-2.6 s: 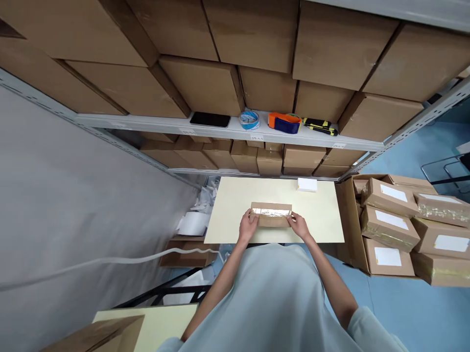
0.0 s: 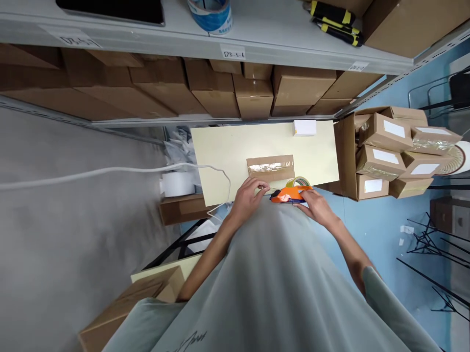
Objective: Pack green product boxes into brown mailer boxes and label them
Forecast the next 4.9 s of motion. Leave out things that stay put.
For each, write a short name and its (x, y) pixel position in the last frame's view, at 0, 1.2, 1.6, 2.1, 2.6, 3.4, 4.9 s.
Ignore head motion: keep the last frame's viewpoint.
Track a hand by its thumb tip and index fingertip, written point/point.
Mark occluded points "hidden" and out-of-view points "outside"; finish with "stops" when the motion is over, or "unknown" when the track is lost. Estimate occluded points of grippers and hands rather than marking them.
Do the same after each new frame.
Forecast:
brown mailer box with white label: (270, 168) (270, 168) (270, 166) (269, 167) (266, 158) (264, 160) (269, 165)
orange and blue tape dispenser: (292, 193) (313, 161) (307, 162) (308, 164) (305, 159) (296, 163) (292, 156)
left hand: (268, 186)/(268, 190) (272, 167)/(274, 168) (273, 164)/(261, 157) (284, 184)/(273, 165) (276, 172)/(275, 149) (277, 147)/(259, 141) (290, 174)/(280, 159)
right hand: (293, 205)/(299, 203) (316, 165)/(320, 163) (310, 166)/(313, 165) (310, 168)/(313, 165) (309, 164)/(311, 162) (305, 166)/(300, 167) (300, 161)/(292, 157)

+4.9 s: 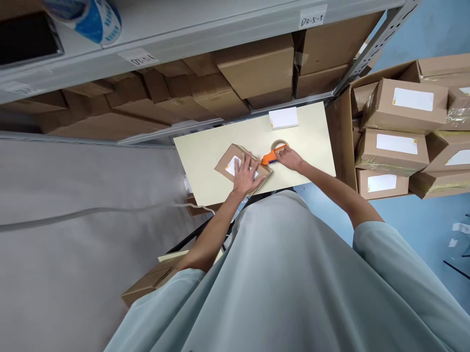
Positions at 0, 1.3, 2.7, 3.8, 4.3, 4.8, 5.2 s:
brown mailer box with white label: (243, 168) (242, 167) (229, 167) (237, 166) (243, 167) (245, 170) (229, 172)
orange and blue tape dispenser: (275, 154) (291, 144) (283, 174) (267, 176) (305, 167) (288, 145) (268, 118)
left hand: (268, 176)/(258, 159) (257, 177)/(250, 153) (247, 171)/(222, 157) (265, 173)/(257, 148) (264, 176)/(261, 154) (266, 177)/(260, 149) (264, 152)/(238, 123)
right hand: (281, 159)/(275, 155) (298, 148)/(296, 145) (291, 178)/(287, 174) (272, 184)/(270, 176) (307, 174)/(306, 169) unknown

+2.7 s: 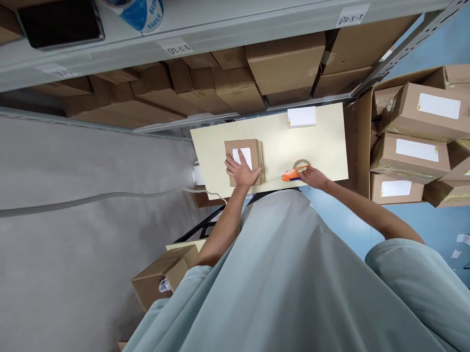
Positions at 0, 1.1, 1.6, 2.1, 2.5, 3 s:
brown mailer box with white label: (244, 161) (254, 161) (259, 162) (260, 165) (250, 166) (234, 176)
orange and blue tape dispenser: (295, 172) (280, 173) (318, 167) (305, 144) (288, 115) outside
left hand: (260, 166)/(238, 151) (279, 170)/(272, 144) (277, 173)/(276, 151) (279, 174)/(275, 146) (282, 149)/(260, 118) (219, 71)/(201, 22)
right hand: (304, 176)/(299, 173) (284, 181)/(282, 174) (319, 173)/(318, 169) unknown

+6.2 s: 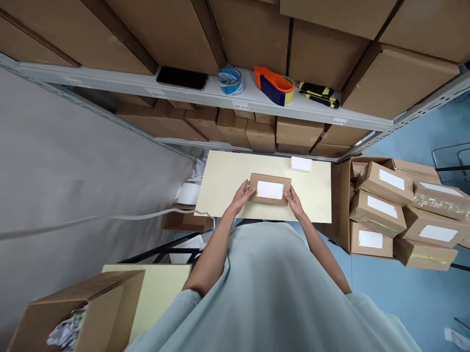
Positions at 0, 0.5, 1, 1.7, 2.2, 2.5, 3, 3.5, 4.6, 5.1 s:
brown mailer box with white label: (270, 189) (267, 191) (267, 200) (343, 228) (423, 224) (414, 210) (412, 212) (412, 212) hidden hidden
left hand: (257, 187)/(249, 178) (254, 194)/(251, 189) (254, 202)/(254, 194) (311, 223)/(316, 207) (380, 223)/(379, 207) (381, 213)/(379, 198) (346, 215)/(340, 205) (289, 248)/(286, 247) outside outside
right hand: (285, 192)/(288, 182) (286, 196)/(289, 192) (285, 211)/(287, 203) (354, 257)/(353, 242) (436, 254)/(428, 240) (428, 234)/(422, 226) (413, 234)/(409, 226) (340, 236)/(333, 226) outside outside

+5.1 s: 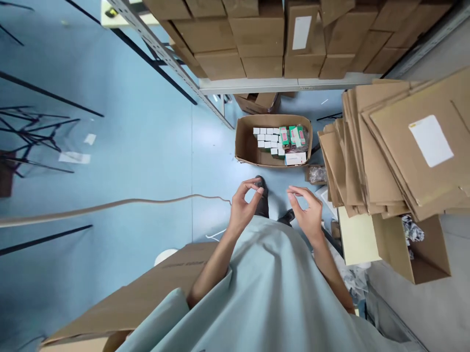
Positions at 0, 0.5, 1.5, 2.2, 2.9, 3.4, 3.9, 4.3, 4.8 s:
green and white product box: (256, 131) (256, 131) (256, 131) (251, 132) (244, 153) (248, 145) (294, 222) (298, 315) outside
left hand: (261, 189)/(257, 193) (210, 116)/(211, 122) (244, 134)/(240, 130) (249, 135)/(248, 130) (235, 150)/(231, 144) (223, 126)/(226, 111) (303, 245)/(318, 204) outside outside
right hand: (291, 194)/(286, 190) (228, 121)/(231, 124) (248, 133)/(248, 130) (247, 133)/(249, 128) (250, 144)/(254, 147) (261, 145)/(259, 146) (304, 238)/(302, 229) outside/(309, 343) outside

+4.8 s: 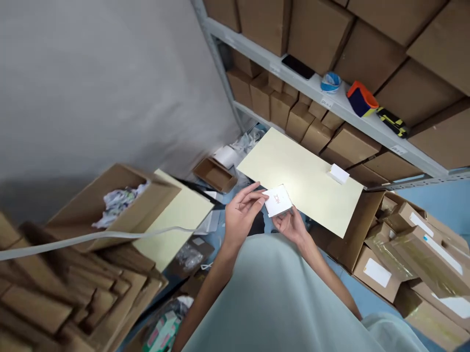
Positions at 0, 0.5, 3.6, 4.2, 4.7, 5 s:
green and white product box: (278, 201) (272, 163) (263, 150) (263, 148) stops
left hand: (262, 197)/(258, 184) (265, 148)/(267, 143) (265, 144)/(263, 149) unknown
right hand: (286, 202)/(278, 202) (276, 183)/(268, 182) (283, 73)/(293, 60) (286, 71)/(296, 62) (289, 77)/(297, 71) (271, 144)/(273, 143)

